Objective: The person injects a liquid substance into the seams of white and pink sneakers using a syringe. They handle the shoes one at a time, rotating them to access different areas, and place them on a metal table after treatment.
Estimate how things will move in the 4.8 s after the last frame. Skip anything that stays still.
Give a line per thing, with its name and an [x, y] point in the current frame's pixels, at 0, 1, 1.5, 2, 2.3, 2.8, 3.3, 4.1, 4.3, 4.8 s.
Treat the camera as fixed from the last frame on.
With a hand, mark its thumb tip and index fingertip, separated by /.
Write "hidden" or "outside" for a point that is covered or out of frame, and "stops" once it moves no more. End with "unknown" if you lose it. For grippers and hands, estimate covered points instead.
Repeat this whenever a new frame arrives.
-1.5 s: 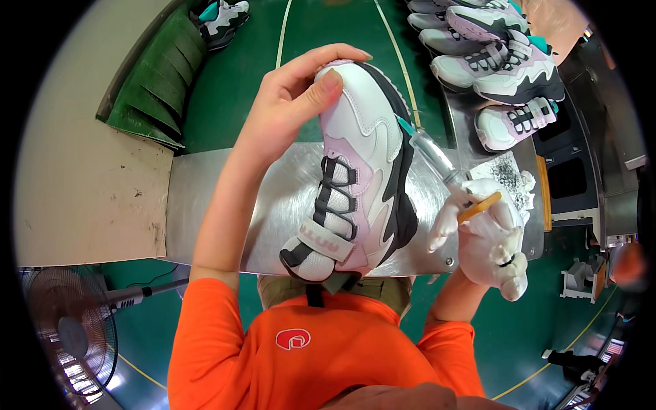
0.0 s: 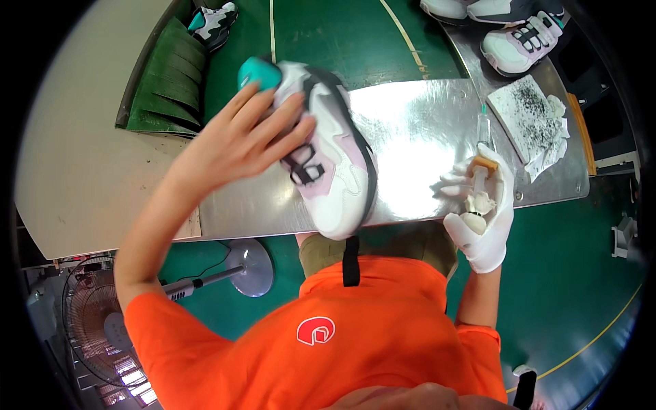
syringe with teal tip: [482, 159] [362, 110] [362, 108] [402, 87] [363, 98] [410, 110] [396, 89] [511, 162] [519, 176] [514, 166]
white and pink sneaker: [323, 149] [298, 182] [298, 179] [299, 181] [299, 183] [298, 184] [303, 190] [295, 7] outside outside
left hand: [269, 130]/[309, 117] [252, 205]/[279, 191] [256, 200]/[280, 186] [254, 205]/[280, 190] [258, 205]/[281, 189] [256, 213]/[271, 194] [242, 211]/[268, 197] [270, 26]/[272, 1] outside outside/[476, 34]
right hand: [444, 215]/[481, 145] [391, 165]/[345, 146] [384, 158]/[351, 151] [413, 159]/[397, 136] [354, 153]/[366, 140] [403, 154]/[404, 131] [390, 154]/[384, 128] [480, 174]/[523, 146] [481, 187]/[526, 162] [472, 174]/[521, 154]

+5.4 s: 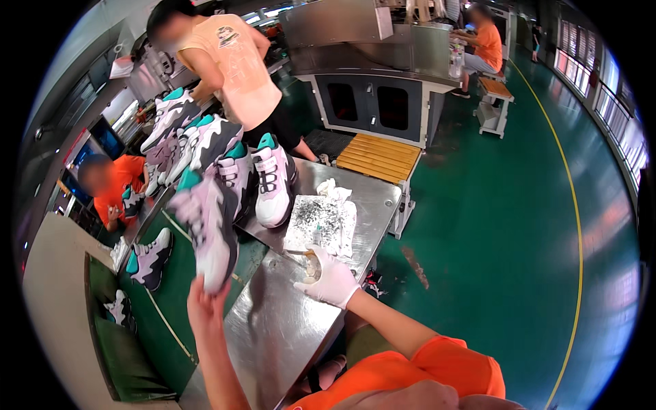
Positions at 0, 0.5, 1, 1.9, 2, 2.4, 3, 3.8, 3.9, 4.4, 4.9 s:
syringe with teal tip: [311, 262] [317, 258] [336, 253] [292, 315] [289, 323] [286, 330] [297, 325] [328, 324] [328, 326] [321, 341] [311, 336]
white and pink sneaker: [210, 225] [237, 343] [244, 349] [252, 378] [253, 380] [254, 382] [258, 380] [264, 382] [265, 380] [261, 379] [244, 357]
left hand: [197, 276]/[205, 268] [306, 363]/[317, 356] [228, 375]/[202, 349] outside/[247, 408] outside/[249, 409] outside outside/[246, 408] outside outside outside/[253, 408] [244, 395]/[213, 372]
right hand: [299, 284]/[313, 248] [304, 286]/[314, 253] [335, 282]/[330, 249] [321, 309]/[292, 303] [318, 312]/[287, 311] [315, 315]/[285, 322] [334, 302]/[300, 315] [395, 313]/[330, 324] [395, 323]/[331, 328] [386, 376]/[317, 342] [357, 383]/[317, 352]

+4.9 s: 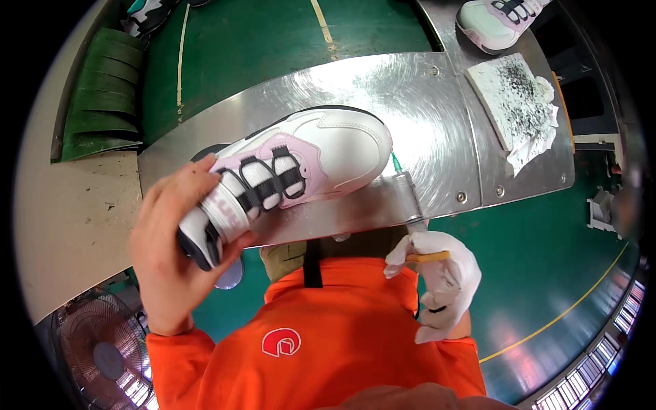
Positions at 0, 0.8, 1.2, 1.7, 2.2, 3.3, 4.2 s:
syringe with teal tip: [417, 225] [402, 209] [448, 145] [500, 160] [590, 142] [392, 21] [421, 82]
white and pink sneaker: [287, 169] [279, 150] [263, 169] [222, 239] [241, 203] [217, 142] [287, 150]
left hand: [238, 233]/[211, 175] [231, 168]/[273, 79] [359, 164]/[365, 129] [163, 152]/[199, 20] [203, 72]/outside [154, 51]/[189, 6] [181, 66]/[206, 50]
right hand: [408, 337]/[412, 263] [391, 302]/[399, 224] [379, 227]/[438, 136] [475, 174]/[497, 130] unknown

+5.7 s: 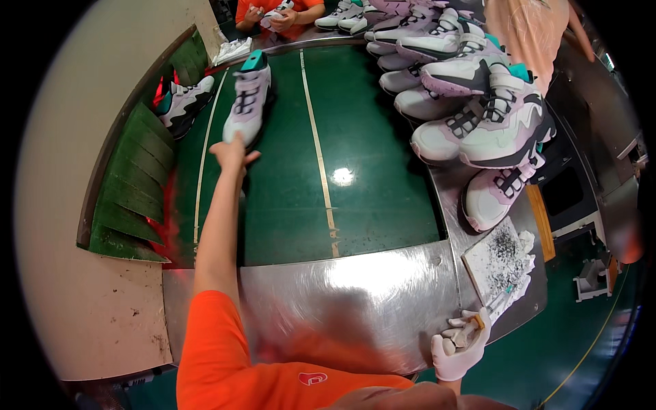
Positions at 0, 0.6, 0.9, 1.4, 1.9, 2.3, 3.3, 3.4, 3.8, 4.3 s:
syringe with teal tip: [482, 318] [472, 303] [480, 319] [466, 305] [461, 284] [459, 286] [427, 369] [418, 367] [398, 356] [463, 321]
white and pink sneaker: [248, 102] [251, 98] [274, 84] [323, 67] [323, 67] [323, 67] hidden hidden hidden hidden
white and pink sneaker: [509, 123] [509, 123] [509, 123] [509, 123] [484, 130] [286, 339] [296, 367] [294, 366] [286, 365] [289, 364]
left hand: [237, 130]/[226, 140] [258, 95]/[223, 100] [288, 96]/[260, 87] [399, 103]/[409, 131] [442, 132]/[451, 134] [313, 350]/[322, 333] [276, 394]/[275, 399] stops
right hand: [433, 336]/[480, 308] [431, 330]/[471, 294] [439, 340]/[481, 308] [422, 328]/[467, 296] [432, 300]/[466, 274] [429, 295]/[455, 273] outside/[434, 361] outside/[424, 368] [489, 394]/[403, 363] [493, 378]/[465, 309]

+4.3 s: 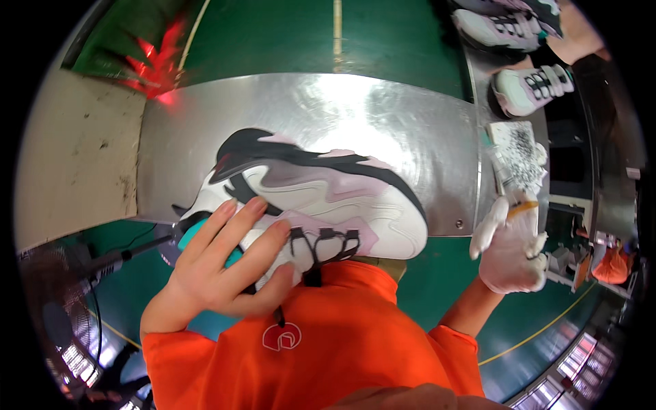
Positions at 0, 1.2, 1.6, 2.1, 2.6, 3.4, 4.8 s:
syringe with teal tip: [516, 200] [510, 210] [477, 194] [457, 188] [457, 190] [468, 209] [474, 251]
white and pink sneaker: [313, 205] [312, 172] [309, 167] [303, 167] [303, 168] [329, 166] [379, 193]
left hand: [277, 263]/[278, 264] [271, 227]/[272, 231] [270, 228]/[270, 231] [270, 229]/[271, 234] [272, 229]/[275, 232] [268, 221]/[275, 220] [291, 241]/[296, 241]
right hand: [539, 276]/[516, 189] [500, 243]/[509, 202] [535, 250]/[502, 203] [546, 255]/[488, 204] [553, 255]/[473, 198] [545, 280]/[480, 204] [497, 323]/[485, 274]

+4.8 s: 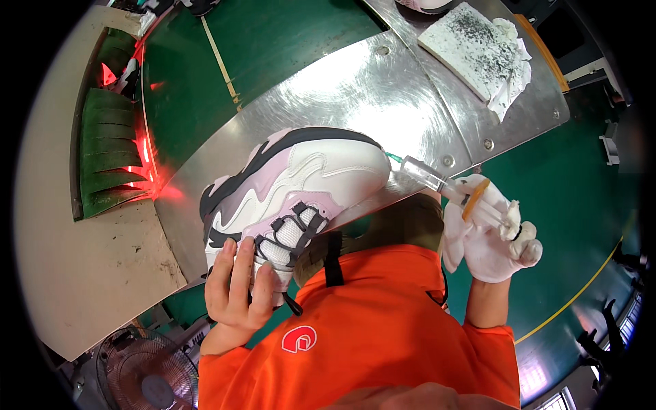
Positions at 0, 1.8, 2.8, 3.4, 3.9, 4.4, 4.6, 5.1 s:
syringe with teal tip: [454, 192] [397, 196] [158, 127] [197, 120] [243, 15] [354, 127] [341, 135] [296, 151]
white and pink sneaker: [292, 195] [274, 160] [200, 180] [216, 171] [245, 161] [233, 174] [229, 172] [227, 178]
left hand: [273, 262]/[261, 264] [364, 140]/[364, 123] [122, 165]/[138, 122] [137, 156]/[154, 125] [181, 195]/[196, 200] [241, 167]/[201, 142] [209, 165]/[190, 151] [202, 169]/[188, 153]
right hand: [530, 272]/[481, 214] [399, 290]/[390, 214] [143, 169]/[185, 110] [244, 145]/[202, 115] outside/[227, 20] [341, 207]/[347, 119] [336, 217]/[336, 132] [302, 236]/[290, 163]

